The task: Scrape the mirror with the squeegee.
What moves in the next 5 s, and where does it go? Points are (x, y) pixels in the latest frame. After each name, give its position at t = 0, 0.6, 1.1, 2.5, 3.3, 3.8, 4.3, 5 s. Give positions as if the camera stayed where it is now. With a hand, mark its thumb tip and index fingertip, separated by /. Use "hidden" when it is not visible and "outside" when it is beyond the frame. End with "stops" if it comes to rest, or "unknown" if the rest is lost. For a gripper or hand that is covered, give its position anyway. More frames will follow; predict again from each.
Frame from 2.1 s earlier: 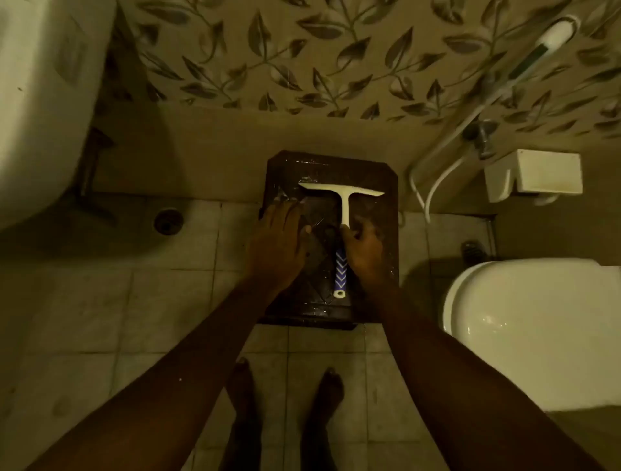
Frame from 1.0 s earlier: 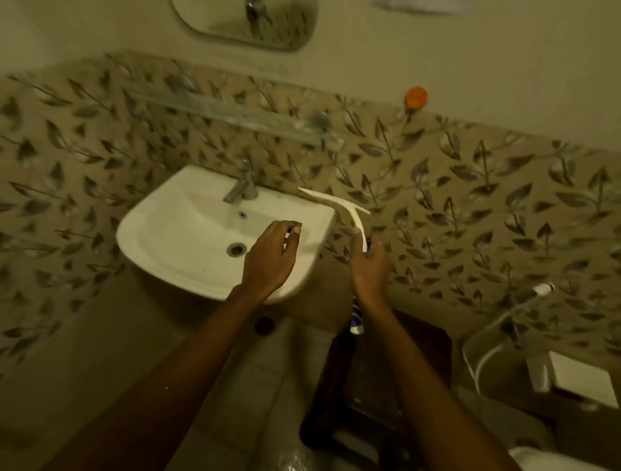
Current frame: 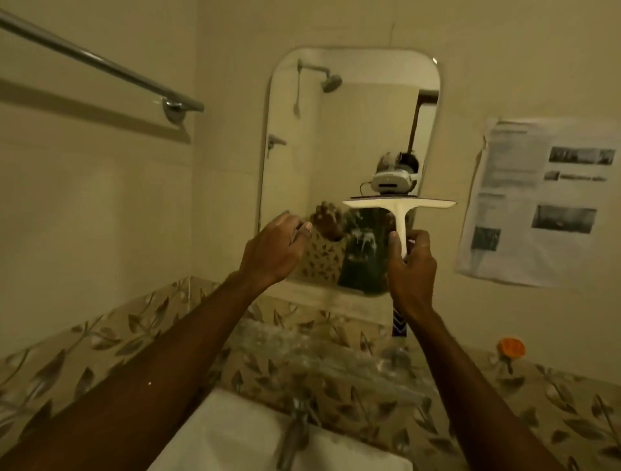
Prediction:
white squeegee with blue patterned handle: (402, 241) (414, 110) (415, 100) (439, 95) (417, 158) (415, 186) (392, 258) (390, 286)
left hand: (308, 223)/(306, 227) (281, 119)/(275, 115) (261, 105)/(266, 123) (265, 115)/(267, 142) (261, 139)/(264, 162) (262, 151)/(262, 175) (262, 160)/(261, 182) (260, 175)/(258, 195)
right hand: (393, 234)/(397, 234) (413, 86)/(410, 99) (408, 72)/(413, 92) (431, 63)/(430, 95) (415, 133)/(406, 159) (411, 161)/(403, 190) (391, 236)/(381, 259) (389, 267)/(383, 285)

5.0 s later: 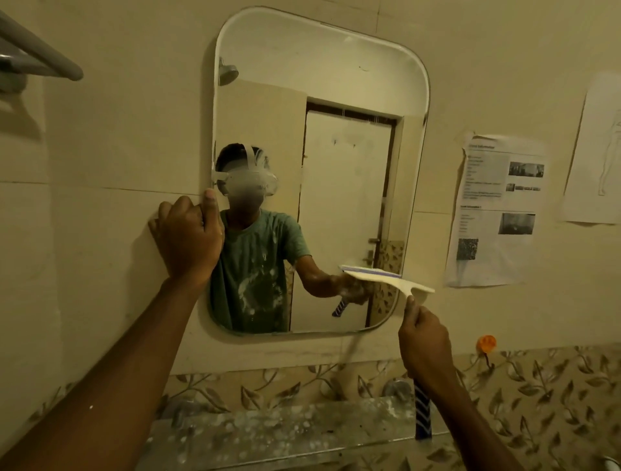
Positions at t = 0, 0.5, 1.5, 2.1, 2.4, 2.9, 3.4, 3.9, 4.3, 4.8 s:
white squeegee with blue patterned handle: (412, 319) (415, 347) (420, 292) (420, 89) (406, 131) (413, 142) (390, 207) (409, 97) (392, 215) (393, 219)
left hand: (209, 192)/(202, 223) (208, 191)/(201, 219) (217, 179)/(202, 221) (207, 61)/(206, 92) (207, 75)/(209, 106) (210, 74)/(213, 111) (210, 78)/(213, 114) (210, 79)/(210, 113) (210, 78)/(212, 113) (211, 93)/(210, 134)
right hand: (411, 297)/(397, 317) (410, 321)/(400, 348) (419, 269)/(403, 296) (428, 44)/(408, 86) (406, 98)/(390, 133) (413, 109)/(397, 145) (390, 184)/(375, 211) (412, 55)/(394, 93) (391, 191)/(377, 220) (392, 201)/(377, 227)

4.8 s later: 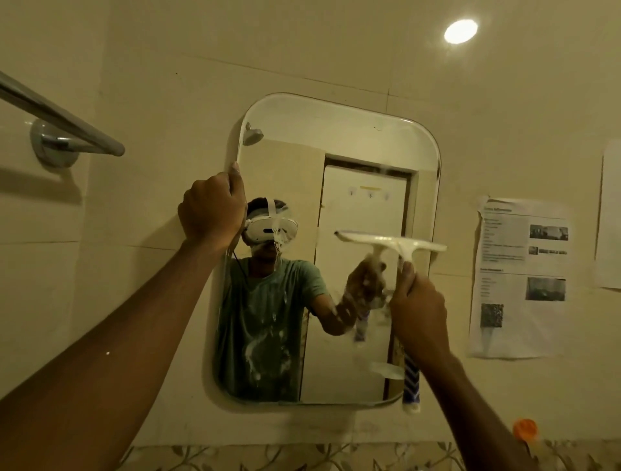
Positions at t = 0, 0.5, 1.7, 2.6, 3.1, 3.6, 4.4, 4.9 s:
white squeegee with blue patterned handle: (408, 284) (411, 263) (402, 315) (391, 397) (380, 172) (355, 222) (344, 270) (361, 197)
left hand: (233, 163)/(231, 197) (231, 188)/(229, 220) (232, 194)/(229, 216) (231, 193)/(229, 216) (215, 149)/(224, 179) (230, 130)/(234, 157) (232, 134)/(230, 166) (233, 134)/(233, 163)
right hand: (406, 265)/(391, 291) (411, 235)/(396, 263) (401, 292)/(386, 317) (388, 376)/(372, 394) (381, 133)/(364, 174) (349, 190)/(337, 223) (342, 246)/(330, 274) (358, 162)/(345, 192)

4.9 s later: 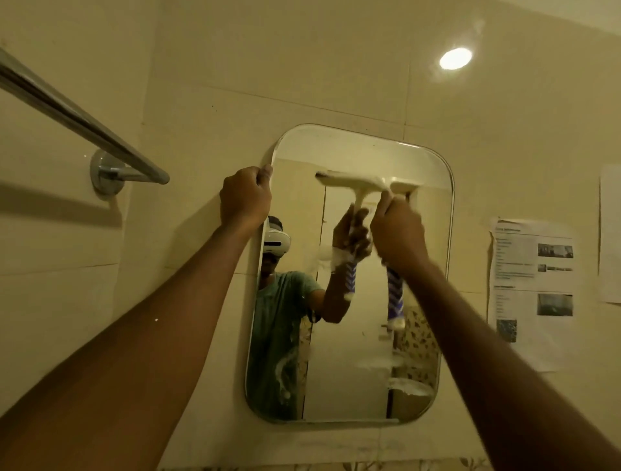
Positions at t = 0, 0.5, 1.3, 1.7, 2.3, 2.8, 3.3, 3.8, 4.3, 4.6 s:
white squeegee with blue patterned handle: (388, 221) (366, 187) (346, 197) (333, 296) (329, 346) (374, 352) (345, 312) (338, 307) (347, 334) (356, 383)
left hand: (266, 162)/(264, 188) (250, 160)/(262, 185) (242, 158)/(271, 188) (261, 179)/(266, 202) (259, 196)/(259, 225) (256, 211)/(258, 237) (257, 215)/(259, 241) (255, 247)/(255, 271) stops
right hand: (386, 189)/(373, 217) (364, 151)/(351, 181) (343, 160)/(330, 187) (330, 266)/(317, 285) (326, 324)/(312, 342) (374, 331)/(358, 352) (340, 292)/(328, 311) (335, 285)/(323, 304) (348, 313)/(331, 331) (355, 368)/(337, 385)

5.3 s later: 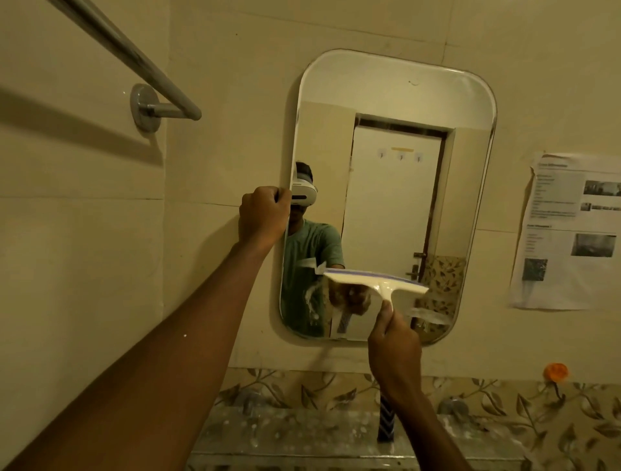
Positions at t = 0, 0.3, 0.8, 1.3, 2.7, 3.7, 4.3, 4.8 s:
white squeegee with blue patterned handle: (386, 320) (394, 249) (356, 277) (339, 399) (460, 329) (423, 383) (414, 328) (382, 307)
left hand: (286, 184)/(286, 206) (286, 185)/(287, 207) (285, 207)/(286, 230) (284, 222)/(286, 244) (279, 238)/(278, 253) (277, 239)/(279, 258) stops
right hand: (386, 304)/(371, 324) (397, 226)/(381, 245) (358, 258)/(342, 272) (341, 377)/(327, 396) (461, 315)/(447, 333) (423, 368)/(409, 393) (412, 315)/(398, 338) (382, 292)/(366, 311)

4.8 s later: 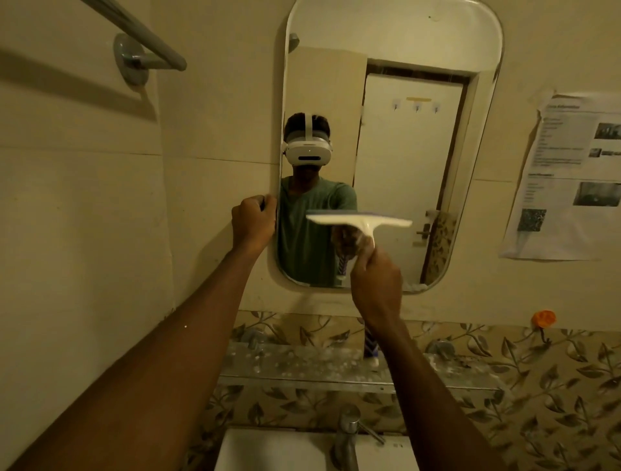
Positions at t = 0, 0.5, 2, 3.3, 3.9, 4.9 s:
white squeegee with blue patterned handle: (369, 254) (345, 317) (387, 319) (413, 306) (374, 281) (415, 240)
right hand: (369, 240)/(354, 259) (345, 304)/(335, 323) (383, 310)/(376, 324) (398, 304)/(427, 322) (366, 274)/(367, 275) (408, 227)/(396, 221)

